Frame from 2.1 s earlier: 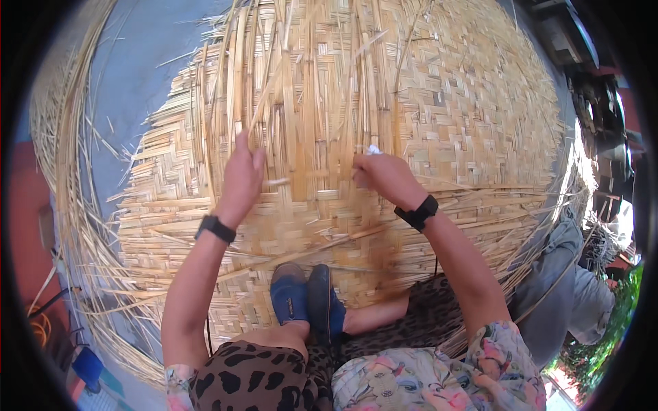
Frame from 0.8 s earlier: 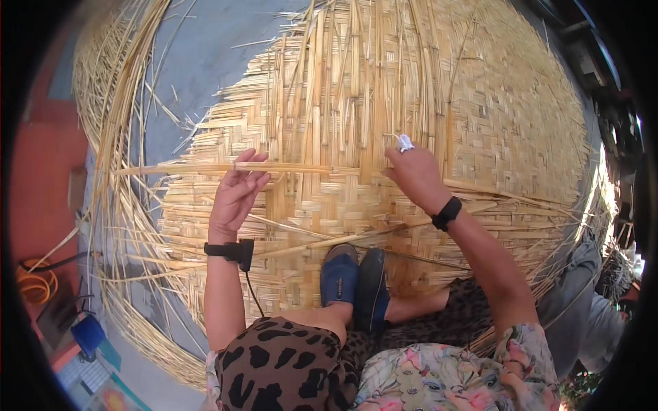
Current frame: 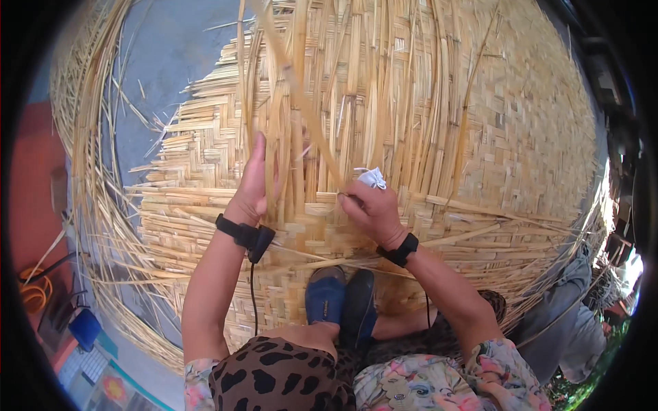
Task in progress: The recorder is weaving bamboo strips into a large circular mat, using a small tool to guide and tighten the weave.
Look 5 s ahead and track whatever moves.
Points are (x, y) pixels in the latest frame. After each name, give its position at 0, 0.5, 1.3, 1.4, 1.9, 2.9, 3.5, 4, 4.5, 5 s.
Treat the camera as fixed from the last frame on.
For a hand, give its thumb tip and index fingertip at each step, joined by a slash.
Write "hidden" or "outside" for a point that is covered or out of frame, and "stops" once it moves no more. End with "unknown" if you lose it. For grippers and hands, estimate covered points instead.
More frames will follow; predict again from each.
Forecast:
small grey weaving tool with white wrap: (369, 181) (344, 164) (313, 179) (276, 184) (273, 169) (240, 41) (369, 224) (437, 171) (513, 210) hidden
flat bamboo strip: (293, 87) (302, 68) (200, 191) (195, 189) (208, 131) (251, 96) (210, 194) hidden hidden hidden
wide bamboo strip: hidden hidden hidden hidden hidden hidden hidden (511, 219) (502, 226) (593, 250)
left hand: (266, 131)/(301, 135) (291, 126)/(293, 120) (209, 191)/(209, 191) (209, 195)/(207, 195) (246, 149)/(243, 145) (265, 154)/(263, 143) (238, 181)/(234, 175) (220, 186)/(216, 175) (47, 243)/(37, 222) (431, 194)/(423, 161)
right hand: (341, 198)/(346, 194) (330, 187)/(330, 181) (307, 192)/(298, 174) (276, 198)/(266, 180) (252, 193)/(261, 192) (254, 26)/(258, 21) (357, 247)/(351, 226) (423, 191)/(426, 189) (504, 228)/(504, 225) (624, 231)/(627, 227)

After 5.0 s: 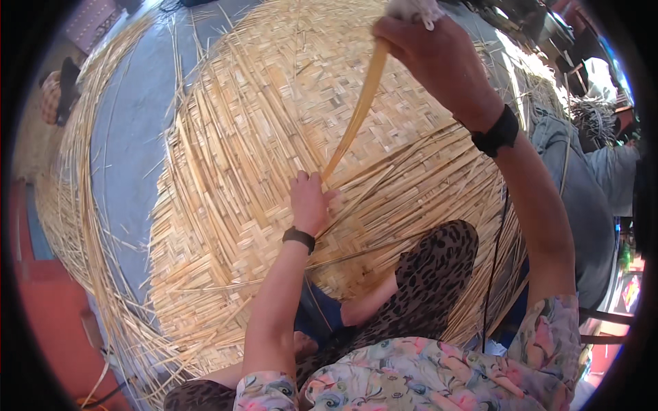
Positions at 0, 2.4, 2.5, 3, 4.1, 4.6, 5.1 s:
small grey weaving tool with white wrap: (411, 10) (340, 125) (363, 120) hidden (356, 138) (359, 150) (336, 181)
wide bamboo strip: (370, 87) (292, 104) (326, 97) (463, 162) (418, 142) stops
left hand: (330, 183)/(308, 167) (324, 156)/(336, 159) (316, 155)/(323, 160) (324, 161)/(318, 163) (308, 175)/(306, 168) (308, 194)/(316, 178) (299, 218)/(273, 200)
right hand: (388, 39)/(381, 35) (335, 160)/(332, 154) (353, 143)/(348, 135) (550, 155)/(556, 150) (362, 158)/(363, 157) (364, 168)/(365, 168) (332, 195)/(317, 184)

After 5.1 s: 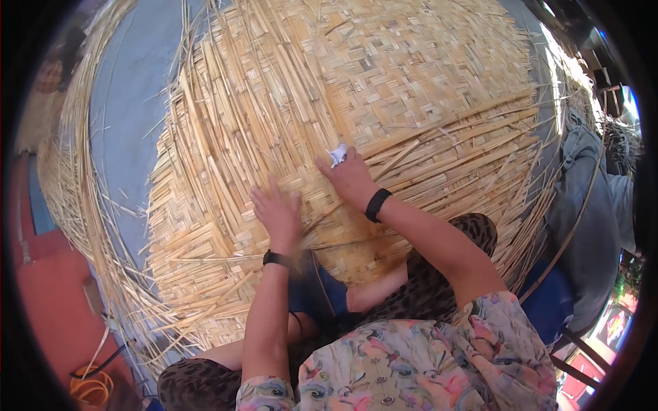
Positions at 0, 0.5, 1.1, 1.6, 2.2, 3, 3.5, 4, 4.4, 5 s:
small grey weaving tool with white wrap: (338, 155) (335, 186) (445, 211) (533, 323) hidden hidden (366, 193) (404, 87) (357, 120) hidden
long bamboo strip: (324, 217) (271, 250) (292, 280) (292, 365) outside (435, 41) (443, 26) (447, 19) (351, 54) (341, 30)
short tapered bamboo strip: hidden hidden hidden hidden hidden (122, 298) (211, 139) (269, 57) (270, 66) hidden
left hand: (295, 194)/(267, 174) (364, 221)/(364, 212) (191, 263)/(177, 244) (169, 320)/(182, 293) unknown
right hand: (333, 171)/(317, 157) (330, 214)/(329, 210) (404, 247)/(410, 235) (483, 343)/(495, 329) (581, 211)/(589, 208) unknown

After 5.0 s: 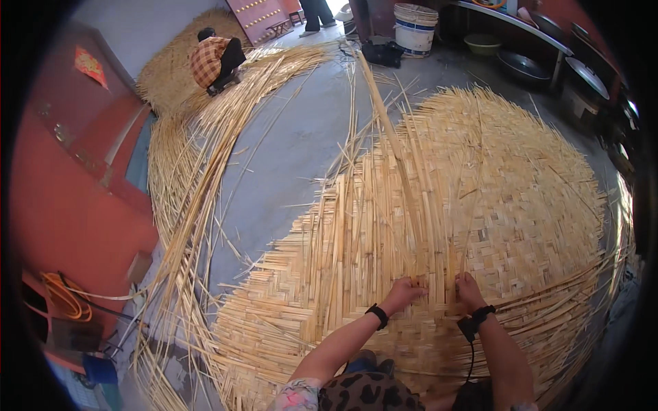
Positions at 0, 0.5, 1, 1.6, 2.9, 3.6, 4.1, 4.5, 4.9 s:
small grey weaving tool with white wrap: hidden hidden (472, 271) hidden (465, 277) (417, 286) (427, 290) (425, 292) (421, 292)
long bamboo strip: (475, 195) (476, 193) (358, 289) (333, 301) (343, 300) (368, 206) (451, 201) (432, 201) (430, 191)
left hand: (426, 290)/(427, 287) (414, 243)/(432, 254) (359, 277)/(355, 272) (321, 298)/(316, 296) (347, 295)/(347, 290) (373, 271)/(373, 272) (391, 284)/(389, 277) (388, 287)/(394, 279) (394, 263)/(404, 267)
right hand: (458, 278)/(455, 280) (462, 268)/(460, 267) (467, 293)/(463, 287) (470, 289)/(473, 287) (457, 296)/(461, 293) (401, 310)/(404, 305) (409, 300)/(416, 305) (407, 303)/(418, 307) (407, 298)/(411, 297)

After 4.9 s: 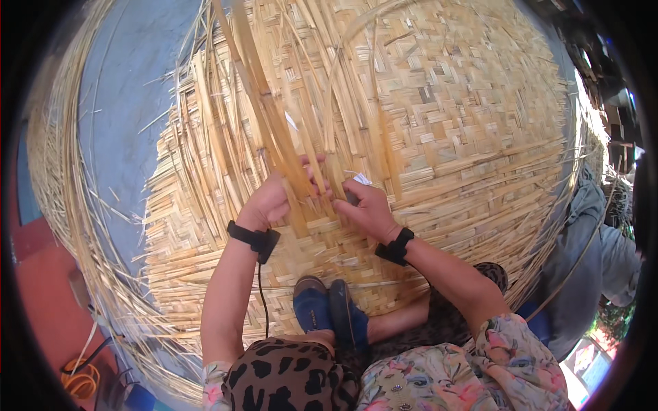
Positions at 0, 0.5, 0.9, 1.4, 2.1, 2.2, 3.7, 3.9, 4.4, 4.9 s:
small grey weaving tool with white wrap: (357, 188) (398, 182) hidden hidden (291, 205) (302, 202) (236, 213) (245, 220) (247, 211) (274, 160)
long bamboo strip: (344, 41) (255, 221) hidden hidden (183, 151) (192, 150) (205, 182) (200, 156) (161, 155) (146, 255)
left hand: (308, 161)/(324, 160) (279, 218)/(270, 213) (203, 233)/(205, 216) (208, 228)/(208, 210) (234, 207)/(231, 207) (246, 196)/(243, 203) (167, 234)/(171, 219) (206, 208)/(213, 215) (194, 219)/(219, 210) (193, 243)/(190, 240)
right hand: (341, 201)/(346, 198) (384, 197)/(375, 170) (354, 197)/(359, 176) (374, 184)/(374, 189) (287, 235)/(288, 229) (293, 231)/(294, 226) (236, 243)/(238, 235) (230, 243)/(247, 238) (243, 235)/(232, 221) (252, 173)/(265, 152)

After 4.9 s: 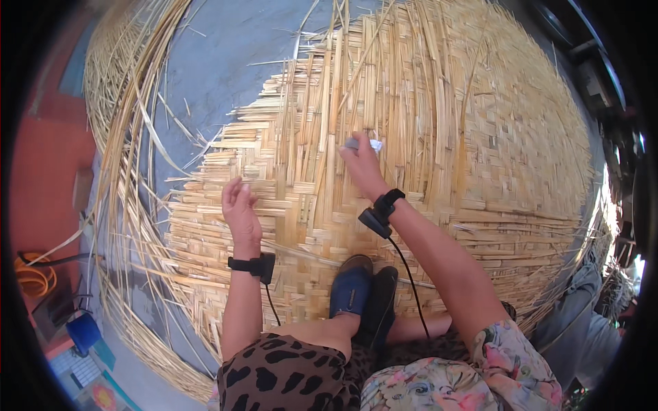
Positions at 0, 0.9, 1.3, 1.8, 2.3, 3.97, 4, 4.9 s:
small grey weaving tool with white wrap: (362, 145) (393, 179) (372, 217) (395, 254) (483, 192) (503, 325) (503, 326) (511, 304)
long bamboo strip: (190, 177) (181, 190) stops
narrow bamboo strip: (291, 134) (287, 92) (269, 91) (296, 48) stops
left hand: (249, 186)/(249, 182) (269, 171)/(259, 171) (264, 165)/(257, 165) (366, 146)/(368, 137) (322, 175)/(330, 153) (360, 101)/(352, 97) (361, 102)/(352, 95) (337, 287)/(342, 278)
right hand: (340, 146)/(353, 136) (372, 196)/(376, 169) (358, 231)/(361, 202) (382, 273)/(380, 264) (478, 198)/(476, 194) (496, 325)/(496, 321) (496, 326)/(496, 321) (501, 307)/(504, 298)

